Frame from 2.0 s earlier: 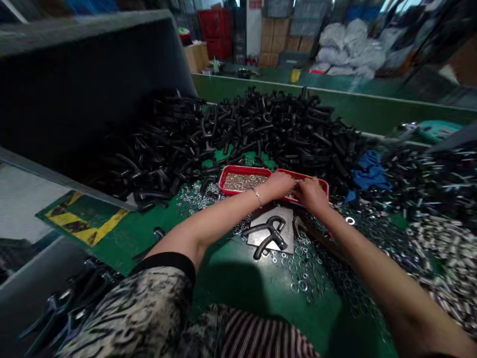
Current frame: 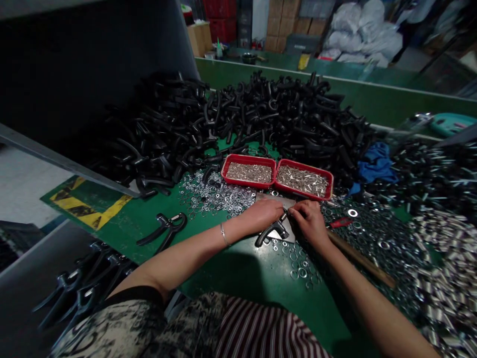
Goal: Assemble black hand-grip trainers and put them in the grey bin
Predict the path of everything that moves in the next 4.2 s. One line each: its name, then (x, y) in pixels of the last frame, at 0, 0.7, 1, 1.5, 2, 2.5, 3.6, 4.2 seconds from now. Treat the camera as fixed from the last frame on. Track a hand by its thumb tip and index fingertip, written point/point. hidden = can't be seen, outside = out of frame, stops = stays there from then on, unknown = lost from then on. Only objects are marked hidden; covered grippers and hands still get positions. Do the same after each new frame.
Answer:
black hand-grip trainer: (275, 226) (279, 224) (278, 223) (276, 224) (274, 217) stops
wooden-handled claw hammer: (350, 251) (344, 245) (347, 241) (322, 250) (356, 252) (381, 253) (359, 224) (359, 224)
red-handled pointed tool: (338, 223) (338, 223) (338, 223) (338, 223) (338, 223) (338, 223) (327, 216) (296, 203)
left hand: (280, 216)/(278, 222) (275, 231)/(282, 220) (275, 230)/(283, 220) (273, 229)/(273, 201) (274, 214)/(272, 201) (268, 217)/(268, 210) (268, 228)/(269, 210) (266, 226)/(265, 209)
right hand: (291, 209)/(291, 212) (316, 228)/(315, 217) (321, 227)/(318, 222) (307, 236)/(302, 235) unknown

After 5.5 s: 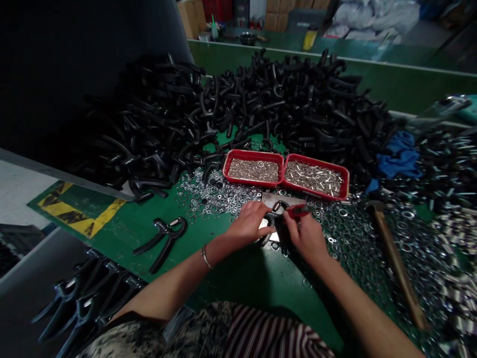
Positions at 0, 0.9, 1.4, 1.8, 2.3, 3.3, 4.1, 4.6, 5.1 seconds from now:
black hand-grip trainer: (274, 219) (276, 222) (276, 222) (276, 222) (276, 222) (276, 222) (281, 223) stops
wooden-handled claw hammer: (395, 259) (395, 259) (395, 259) (395, 259) (395, 259) (395, 259) (395, 259) (413, 267) (437, 278)
red-handled pointed tool: (297, 212) (332, 214) hidden hidden hidden (329, 216) stops
left hand: (276, 229)/(273, 213) (266, 202)/(267, 192) (244, 168)/(244, 168) (248, 166)/(247, 168) (247, 164)/(250, 164) (250, 166)/(251, 168) (280, 217)/(276, 216) (274, 221)/(277, 216) (280, 219)/(274, 219)
right hand: (287, 211)/(289, 211) (337, 213)/(341, 209) (265, 168)/(265, 171) (263, 166)/(262, 166) (295, 207)/(296, 210) (281, 221)/(277, 221) (385, 242)/(376, 235) unknown

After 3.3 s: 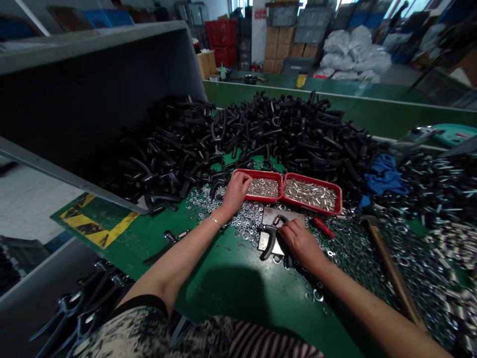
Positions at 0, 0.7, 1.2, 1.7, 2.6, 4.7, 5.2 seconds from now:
wooden-handled claw hammer: (391, 266) (391, 266) (405, 274) (425, 284) (316, 251) hidden hidden
left hand: (252, 183)/(253, 185) (280, 229)/(276, 228) (274, 232)/(277, 229) (280, 230)/(274, 231) (249, 183)/(249, 184) unknown
right hand: (281, 233)/(277, 233) (377, 252)/(369, 246) unknown

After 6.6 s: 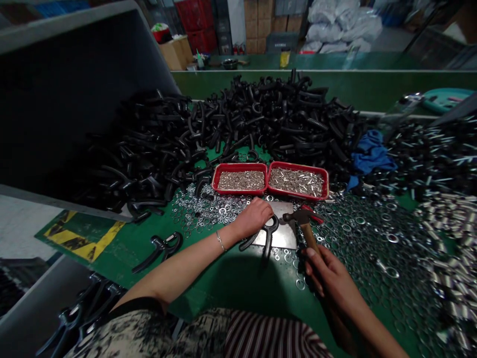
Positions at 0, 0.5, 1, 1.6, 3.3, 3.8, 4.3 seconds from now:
black hand-grip trainer: (266, 230) (266, 231) (265, 234) (264, 234) hidden (159, 251) (159, 251)
wooden-handled claw hammer: (319, 263) (321, 266) (323, 258) (310, 231) (350, 292) stops
black plastic grip handle: hidden hidden hidden hidden (203, 179) (171, 174) (214, 218)
left hand: (274, 215)/(271, 216) (274, 214)/(270, 215) (272, 224)/(266, 211) (254, 238)/(253, 238) (206, 185)/(198, 188) (175, 169)/(179, 169) (222, 227)/(229, 223)
right hand: (308, 250)/(307, 261) (310, 253)/(310, 263) (311, 251)/(311, 255) (295, 227)/(300, 231) (444, 278)/(431, 269) unknown

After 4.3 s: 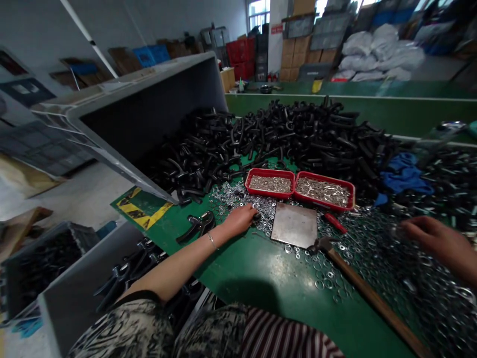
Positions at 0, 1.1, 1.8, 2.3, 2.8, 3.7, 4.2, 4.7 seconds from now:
black plastic grip handle: (243, 211) (279, 211) (286, 227) (283, 219) (282, 215) (279, 209) (282, 204) (292, 215)
small steel spring: hidden (333, 217) (305, 233) (320, 225) (310, 220) (283, 190) (285, 195) (288, 204)
black-knobbed adjustment screw: hidden hidden hidden hidden hidden (386, 232) (380, 225) (299, 216)
left hand: (249, 219)/(255, 218) (291, 216)/(289, 214) (303, 237)/(301, 234) (288, 229)/(290, 217) unknown
right hand: (392, 222)/(401, 230) (333, 222)/(331, 222) (310, 229)/(308, 233) (318, 227)/(316, 225) (312, 219)/(313, 218) (387, 233)/(384, 234) (373, 224)/(372, 226) (303, 216)/(301, 216)

